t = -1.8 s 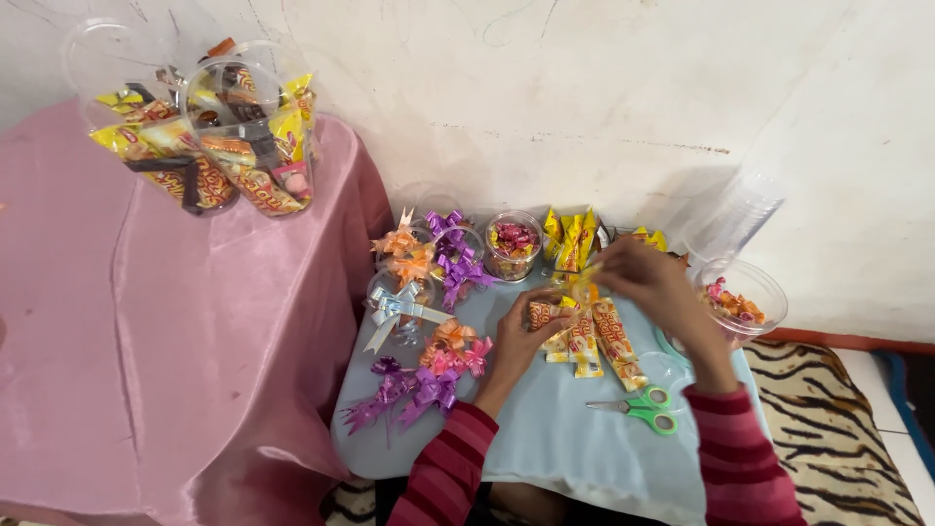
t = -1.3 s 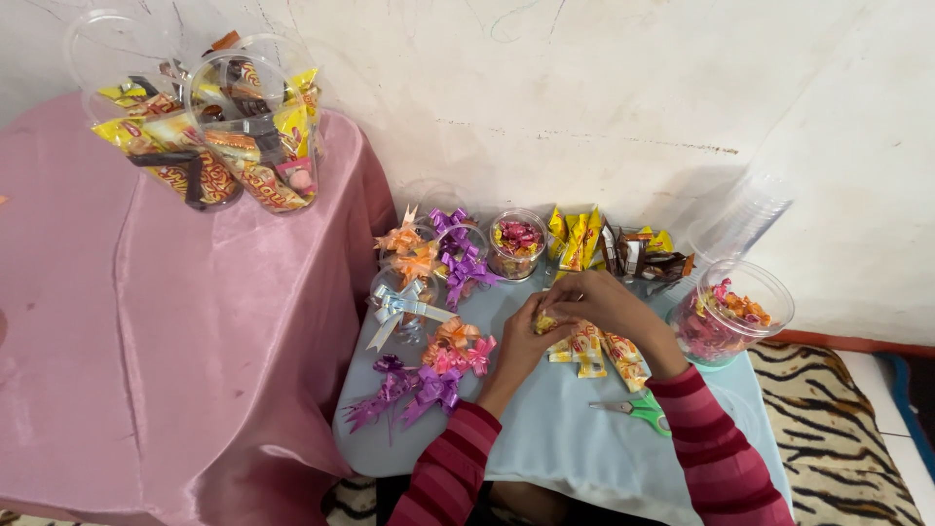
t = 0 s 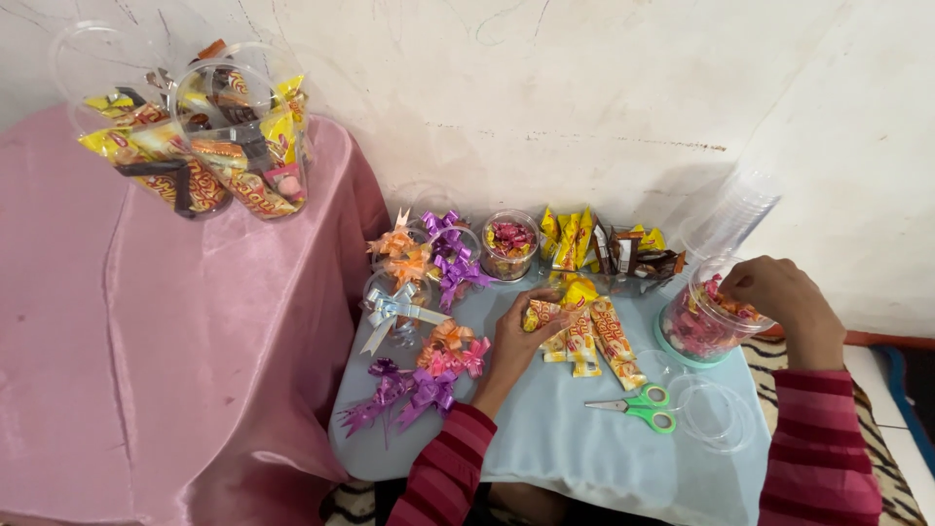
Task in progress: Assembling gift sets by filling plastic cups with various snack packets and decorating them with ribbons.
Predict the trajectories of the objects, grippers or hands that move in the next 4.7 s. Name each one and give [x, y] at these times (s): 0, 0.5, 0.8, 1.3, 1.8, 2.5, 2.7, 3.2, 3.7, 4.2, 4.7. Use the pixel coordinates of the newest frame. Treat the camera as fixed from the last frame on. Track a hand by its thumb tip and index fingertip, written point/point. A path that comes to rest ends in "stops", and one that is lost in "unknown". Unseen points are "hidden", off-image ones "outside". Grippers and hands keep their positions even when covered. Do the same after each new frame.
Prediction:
small pink wrapped candy: hidden hidden hidden hidden hidden hidden hidden [732, 273] [603, 281] [554, 316] [556, 320]
right hand: [732, 301]/[729, 295] [712, 295]/[703, 284] [716, 294]/[705, 284] [715, 292]/[703, 285] [706, 299]/[702, 294] [704, 302]/[702, 288] [705, 303]/[698, 292] [722, 277]/[741, 281] [611, 289]/[609, 275] [565, 305]/[560, 309] [533, 283]/[568, 317]

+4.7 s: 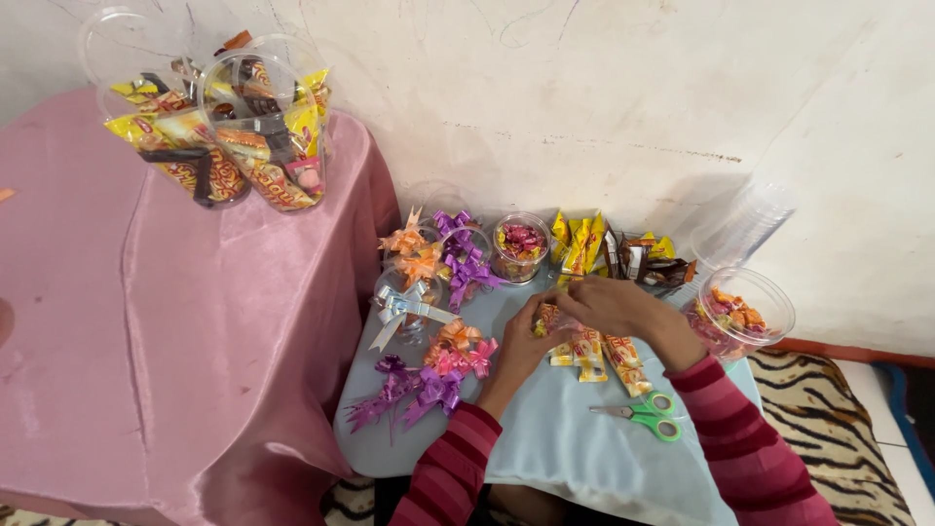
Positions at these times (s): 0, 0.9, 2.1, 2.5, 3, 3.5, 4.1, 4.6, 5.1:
clear plastic cup: [552, 320] [550, 319] [549, 320] [550, 321] [548, 320] [546, 320] [547, 323] [537, 321] [516, 307]
yellow and orange snack packet: [549, 313] [553, 313] [551, 314] [552, 315] [549, 316] [545, 316] [545, 315] [534, 309] [528, 301]
small pink wrapped candy: [565, 323] hidden hidden hidden hidden hidden [555, 335] [546, 332] [528, 318]
left hand: [579, 336]/[556, 297] [572, 329]/[558, 295] [575, 331]/[556, 295] [574, 332]/[557, 294] [575, 332]/[556, 295] [569, 323]/[555, 290] [554, 315]/[554, 306] [549, 311]/[547, 299] [517, 290]/[518, 284]
right hand: [544, 286]/[576, 320] [581, 300]/[581, 286] [564, 298]/[575, 287] [572, 297]/[579, 290] [565, 301]/[578, 309] [561, 316]/[566, 307] [565, 307]/[571, 314] [553, 308]/[557, 302] [581, 297]/[581, 281]

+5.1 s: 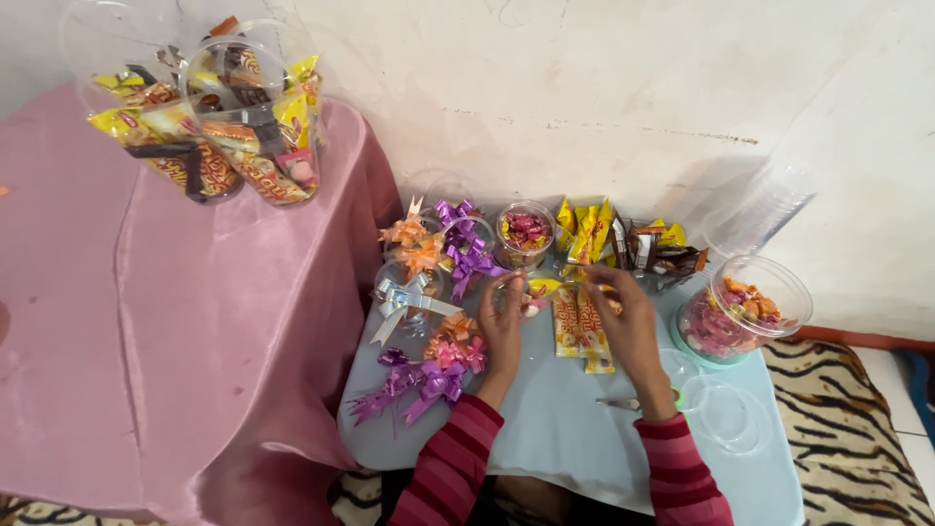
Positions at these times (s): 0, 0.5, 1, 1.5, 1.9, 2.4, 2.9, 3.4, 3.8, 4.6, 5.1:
clear plastic cup: [519, 297] [522, 298] [530, 306] [531, 306] [534, 306] stops
clear plastic lid ring: [678, 371] [678, 371] [678, 371] [677, 362] [641, 291] [590, 258] [554, 280] stops
yellow and orange snack packet: [532, 291] [536, 291] [548, 297] stops
small pink wrapped candy: [532, 308] [533, 307] [544, 316] stops
left hand: [520, 280]/[521, 274] [520, 283]/[524, 275] [535, 287]/[540, 280] [536, 289]/[540, 282] [542, 292]/[542, 281] [546, 291]/[542, 277] [546, 291]/[540, 275] [542, 289]/[543, 278] [539, 288]/[542, 278] [542, 290]/[544, 278] [546, 291]/[545, 278]
right hand: [586, 287]/[586, 270] [660, 305]/[659, 297] [664, 359]/[655, 349] [703, 355]/[693, 345] [679, 303]/[666, 287] [632, 263]/[621, 249] [591, 262]/[576, 259] [571, 265]/[562, 250] [570, 286]/[568, 275] [565, 287]/[571, 294] [566, 291]/[571, 297]

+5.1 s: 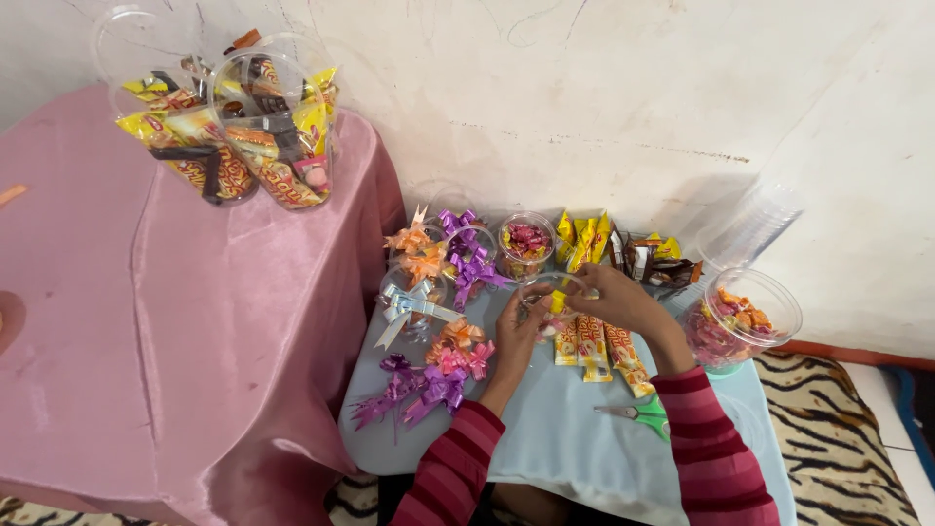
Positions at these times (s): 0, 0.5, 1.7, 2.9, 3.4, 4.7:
right hand: [567, 300]/[572, 307] [554, 295]/[576, 281] [545, 317]/[546, 289] [549, 308]/[546, 302] [550, 305]/[549, 301] [552, 307]/[556, 299]

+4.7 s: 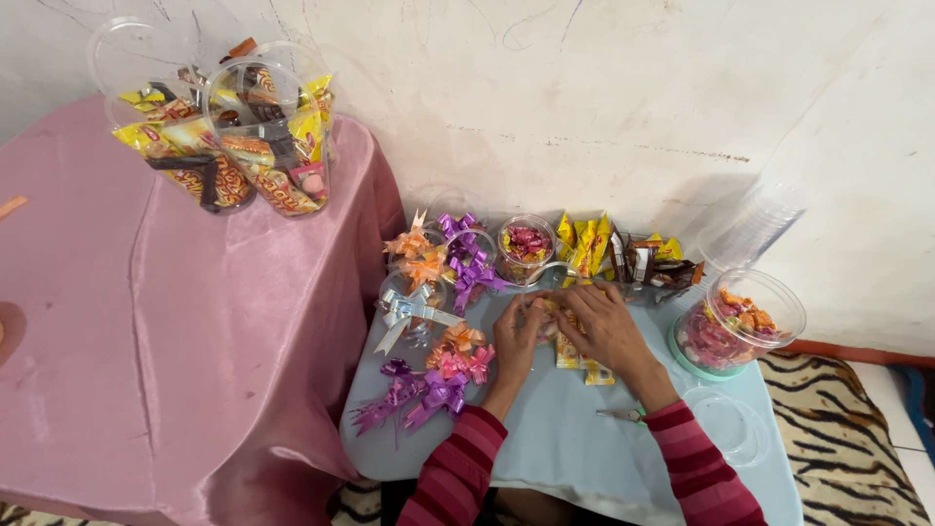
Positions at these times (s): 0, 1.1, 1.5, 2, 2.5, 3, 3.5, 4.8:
left hand: [541, 304]/[549, 300] [539, 313]/[542, 290] [538, 311]/[538, 285] [554, 310]/[538, 285] [545, 308]/[542, 294] [544, 308]/[542, 298] [538, 303]/[548, 290] [546, 301]/[551, 293]
right hand: [552, 310]/[555, 302] [551, 299]/[579, 262] [547, 300]/[558, 283] [556, 305]/[546, 288] [550, 304]/[548, 289] [551, 306]/[548, 302] stops

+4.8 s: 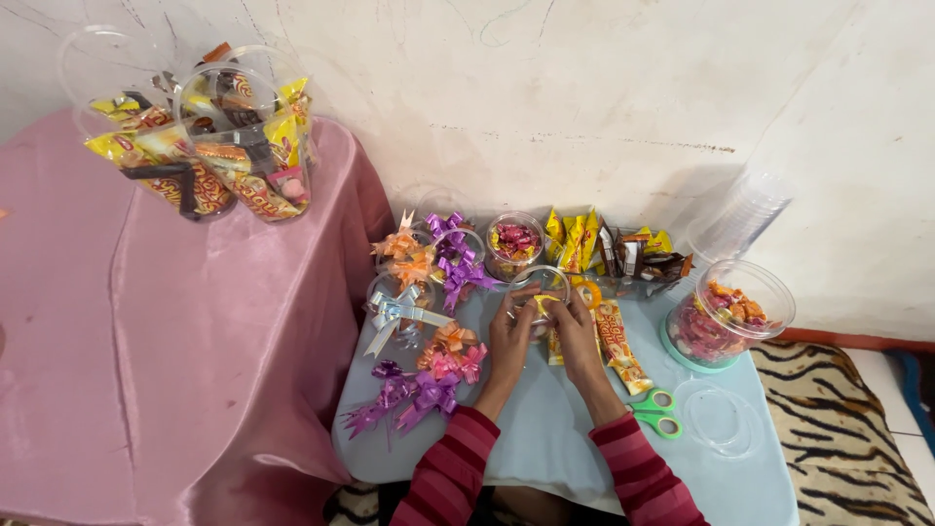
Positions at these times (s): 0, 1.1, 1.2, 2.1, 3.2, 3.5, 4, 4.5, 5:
clear plastic lid ring: [539, 292] [537, 296] [537, 297] [534, 295] [539, 292] [543, 295] [554, 294] stops
left hand: [537, 301]/[542, 292] [533, 304]/[535, 297] [534, 304]/[534, 299] [538, 304]/[531, 293] [549, 309]/[540, 296] [552, 310]/[541, 296] [537, 308]/[541, 289] [523, 304]/[541, 276] [534, 287]/[547, 270]
right hand: [543, 303]/[542, 300] [598, 280]/[596, 269] [594, 274]/[592, 266] [544, 306]/[546, 296] [554, 302]/[545, 293] [558, 302]/[549, 294] [560, 297]/[551, 289] [566, 299]/[558, 285] [560, 303]/[568, 273]

